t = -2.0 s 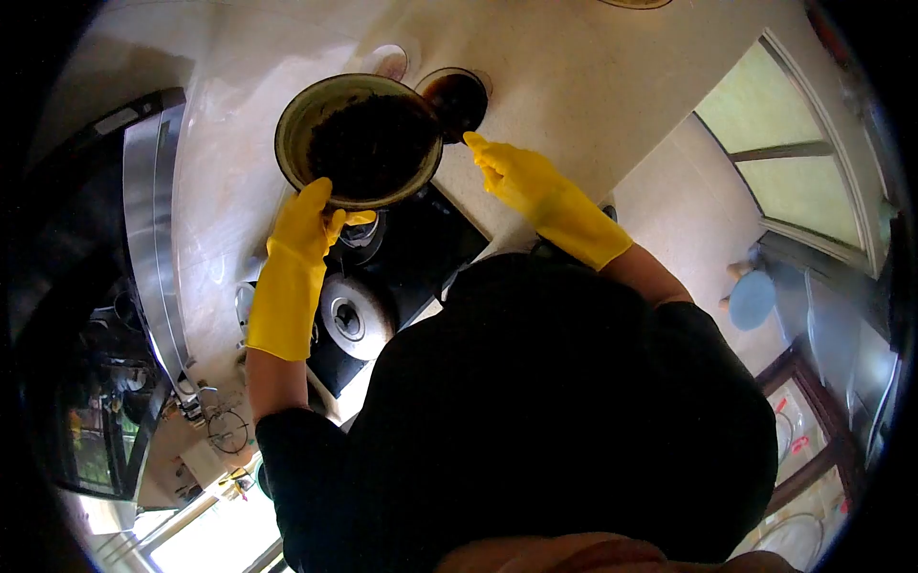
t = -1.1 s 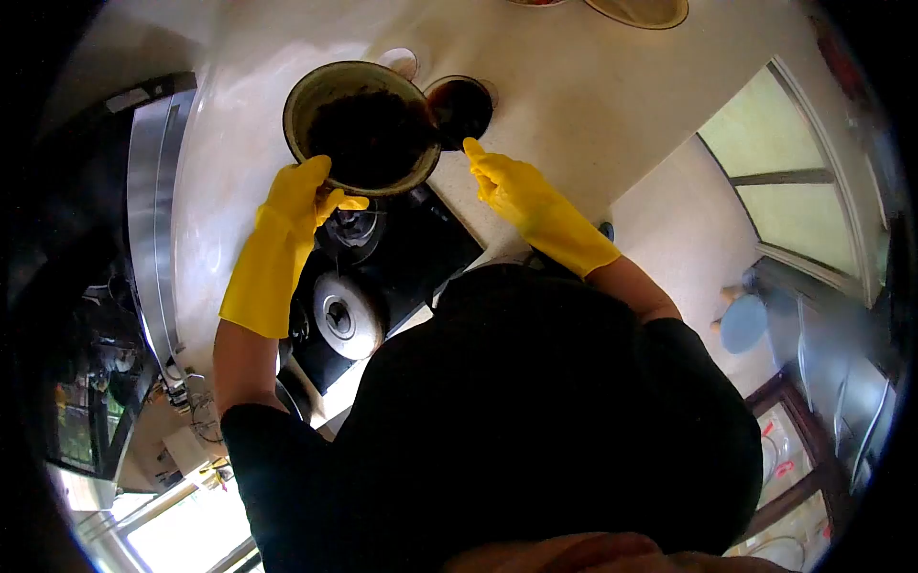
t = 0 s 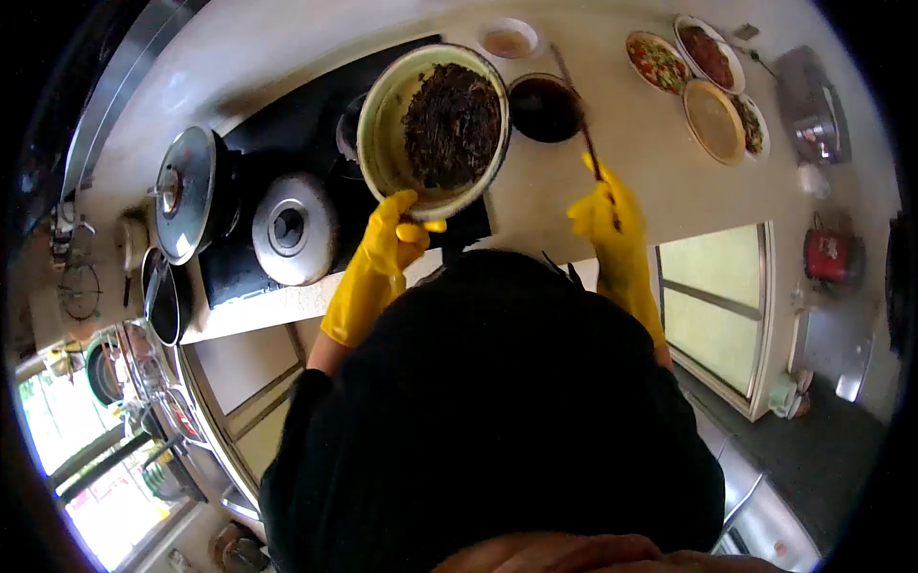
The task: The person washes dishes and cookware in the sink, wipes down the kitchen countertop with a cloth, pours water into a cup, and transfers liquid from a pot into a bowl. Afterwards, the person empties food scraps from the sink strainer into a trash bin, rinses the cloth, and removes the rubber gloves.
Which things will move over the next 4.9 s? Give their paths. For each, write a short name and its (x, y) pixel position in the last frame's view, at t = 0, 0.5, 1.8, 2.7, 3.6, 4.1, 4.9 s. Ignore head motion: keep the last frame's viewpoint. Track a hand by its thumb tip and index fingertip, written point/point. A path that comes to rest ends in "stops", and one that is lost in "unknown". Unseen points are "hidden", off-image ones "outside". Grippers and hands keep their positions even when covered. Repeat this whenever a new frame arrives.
yellow-green enamel bowl of dark food: (433, 132) (379, 159) (367, 415) hidden (633, 508) (636, 506) (644, 469)
dark chopsticks: (578, 115) (509, 160) hidden hidden hidden hidden hidden
metal lid with black knob: (294, 229) (294, 229) (296, 260) (578, 494) (602, 515) (607, 512) (626, 478)
left hand: (406, 193)/(427, 191) (361, 218)/(380, 215) (402, 427)/(405, 413) (608, 483)/(599, 477) (624, 514)/(619, 510) (627, 513)/(621, 510) (636, 472)/(631, 469)
right hand: (594, 199)/(591, 169) (530, 203)/(533, 179) (277, 283)/(270, 294) (587, 520)/(598, 525) (607, 538)/(617, 539) (610, 536)/(620, 536) (629, 492)/(634, 493)

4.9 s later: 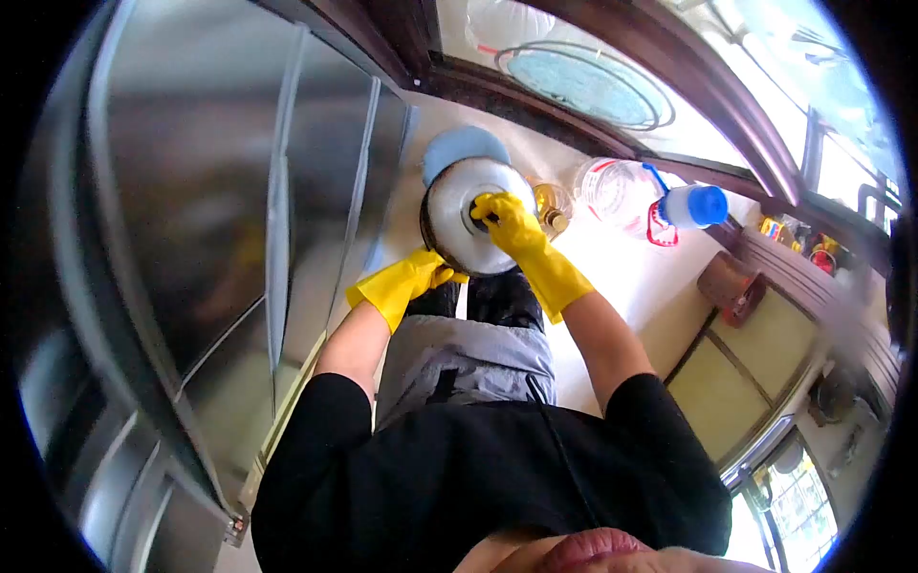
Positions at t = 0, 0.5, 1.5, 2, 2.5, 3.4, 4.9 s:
yellow-green enamel bowl of dark food: (429, 219) (423, 157) hidden hidden hidden hidden hidden
metal lid with black knob: (479, 215) (458, 155) (514, 174) (514, 174) (514, 174) hidden hidden
left hand: (451, 252)/(458, 250) (436, 181)/(443, 183) (424, 268)/(418, 261) (529, 357)/(519, 340) (623, 324)/(611, 323) (759, 372)/(746, 368) (752, 419)/(744, 413)
right hand: (492, 223)/(480, 214) (458, 152)/(454, 150) (588, 234)/(584, 211) (715, 363)/(728, 348) (718, 391)/(717, 386) (693, 470)/(689, 464) (658, 528)/(658, 523)

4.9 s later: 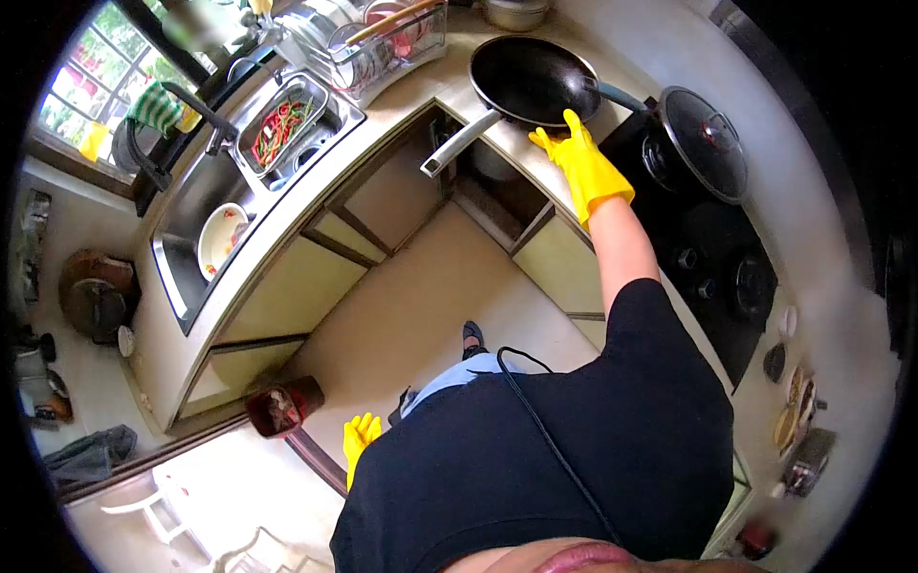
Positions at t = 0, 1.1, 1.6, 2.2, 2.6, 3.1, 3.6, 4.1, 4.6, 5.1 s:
black frying pan with steel handle: (534, 80) (610, 278) (776, 281) (786, 272) (785, 290) (286, 114) stops
white enamel basin with flower pattern: (224, 241) (224, 241) (224, 241) (224, 241) (224, 241) (224, 241) (224, 241) (224, 241) (226, 244) (204, 219)
grey dishcloth: hidden hidden hidden hidden hidden (246, 236) (246, 236) (246, 238) (211, 200) (203, 168)
left hand: (343, 425)/(357, 417) (307, 346)/(320, 348) (350, 328)/(360, 331) (375, 325)/(382, 327) (386, 340)/(394, 339) (364, 410)/(374, 404) (297, 425)/(306, 417) (185, 308)/(189, 300) (227, 270)/(228, 272) (197, 224)/(205, 231)
right hand: (567, 124)/(554, 120) (632, 322)/(623, 305) (750, 315)/(739, 303) (761, 305)/(751, 297) (751, 298)/(747, 299) (573, 242)/(542, 247) (315, 257)/(312, 270) (249, 242)/(245, 230) (204, 181)/(207, 165) (199, 159)/(209, 155)

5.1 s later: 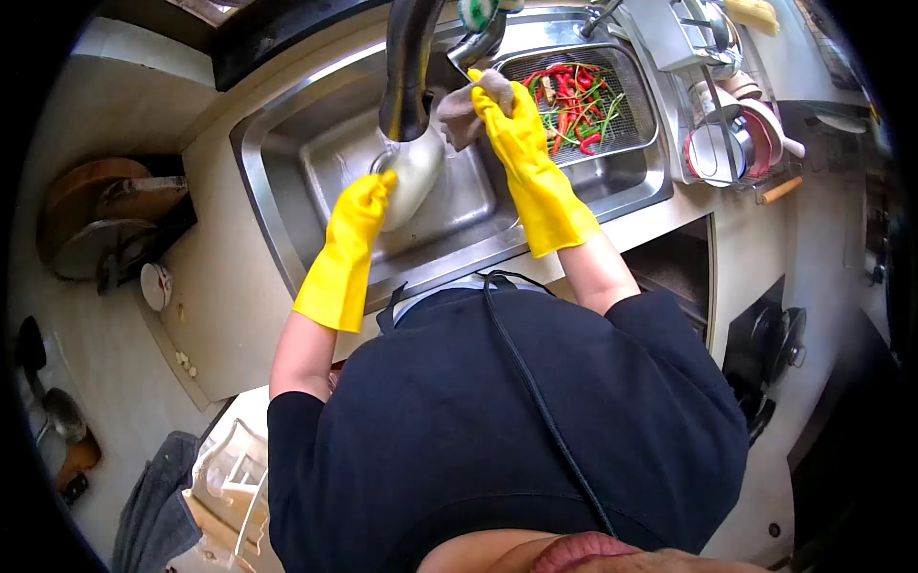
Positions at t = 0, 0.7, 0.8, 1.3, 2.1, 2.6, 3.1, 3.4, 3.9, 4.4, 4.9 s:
white enamel basin with flower pattern: (410, 178) (383, 185) (368, 188) (385, 197) (369, 182) (397, 184) (364, 190) (388, 222) (629, 156) (605, 112) (610, 128)
grey dishcloth: (468, 109) (444, 163) (457, 181) (411, 144) (456, 196) (470, 205) (464, 197) (462, 199) (456, 201) hidden hidden
left hand: (393, 180)/(394, 187) (329, 174)/(348, 168) (307, 186)/(327, 177) (341, 189)/(358, 181) (296, 180)/(323, 165) (391, 251)/(386, 245) (383, 205)/(379, 179) (325, 246)/(323, 211) (555, 143)/(540, 142) (527, 83)/(547, 94) (535, 122)/(536, 107)
right hand: (476, 94)/(485, 90) (384, 92)/(377, 98) (407, 101)/(398, 113) (396, 141)/(390, 132) (459, 165)/(446, 177) (471, 167)/(463, 169) (473, 168)/(461, 172) (473, 170)/(460, 175) (464, 171)/(454, 163) (486, 218)/(480, 202) (494, 194)/(483, 181)

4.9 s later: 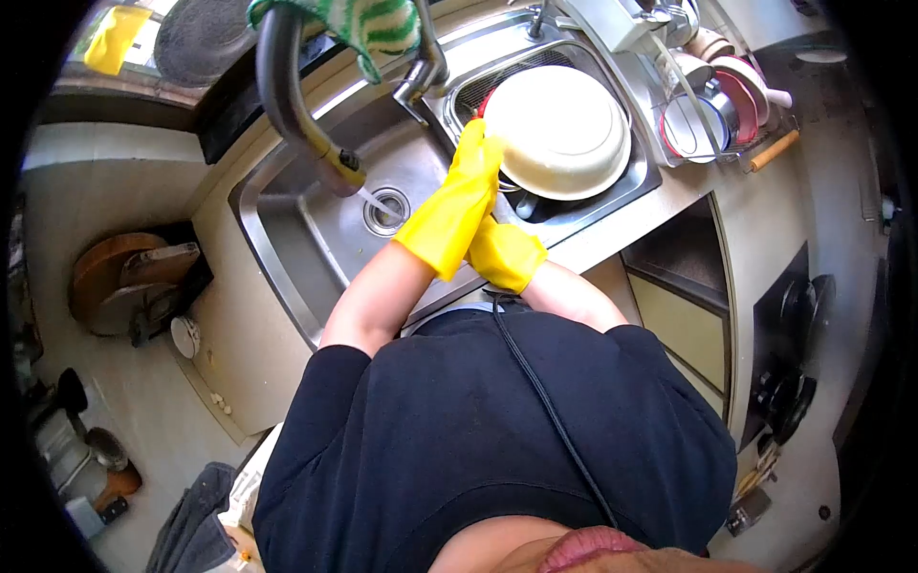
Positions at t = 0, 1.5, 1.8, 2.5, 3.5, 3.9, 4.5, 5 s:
grey dishcloth: hidden (397, 271) (372, 247) (397, 221) (385, 269) (392, 217) (388, 232) (380, 270)
left hand: (489, 144)/(490, 127) (374, 224)/(398, 228) (315, 212)/(352, 198) (360, 205)/(399, 184) (391, 244)/(403, 263) (411, 233)/(414, 231) (394, 218)/(387, 206) (375, 276)/(368, 261)
right hand: (464, 224)/(454, 212) (411, 213)/(399, 197) (416, 223)/(405, 215) (383, 180)/(386, 181) (385, 252)/(360, 250) (386, 220)/(394, 215) (379, 244)/(390, 253) (390, 243)/(406, 276)

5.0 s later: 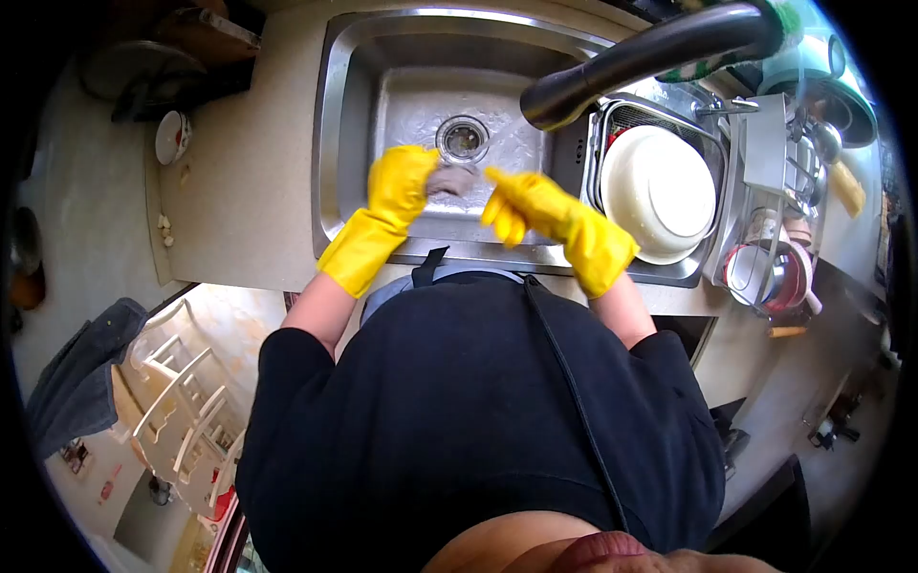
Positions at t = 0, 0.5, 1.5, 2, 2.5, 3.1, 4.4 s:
grey dishcloth: (450, 179) (394, 180) (465, 243) (441, 248) (383, 251) (400, 263) (591, 244)
metal faucet lever: hidden (601, 91) (614, 110) (614, 110) hidden hidden hidden
left hand: (441, 181)/(446, 163) (373, 169)/(404, 162) (446, 233)/(456, 221) (391, 249)/(389, 239) (369, 305)/(355, 235) (356, 241)/(373, 225) (568, 279)/(601, 253)
right hand: (497, 163)/(483, 203) (614, 98)/(600, 90) (541, 239)/(511, 215) (487, 242)/(474, 223) (395, 246)/(386, 218) (440, 252)/(433, 254) (631, 276)/(641, 269)

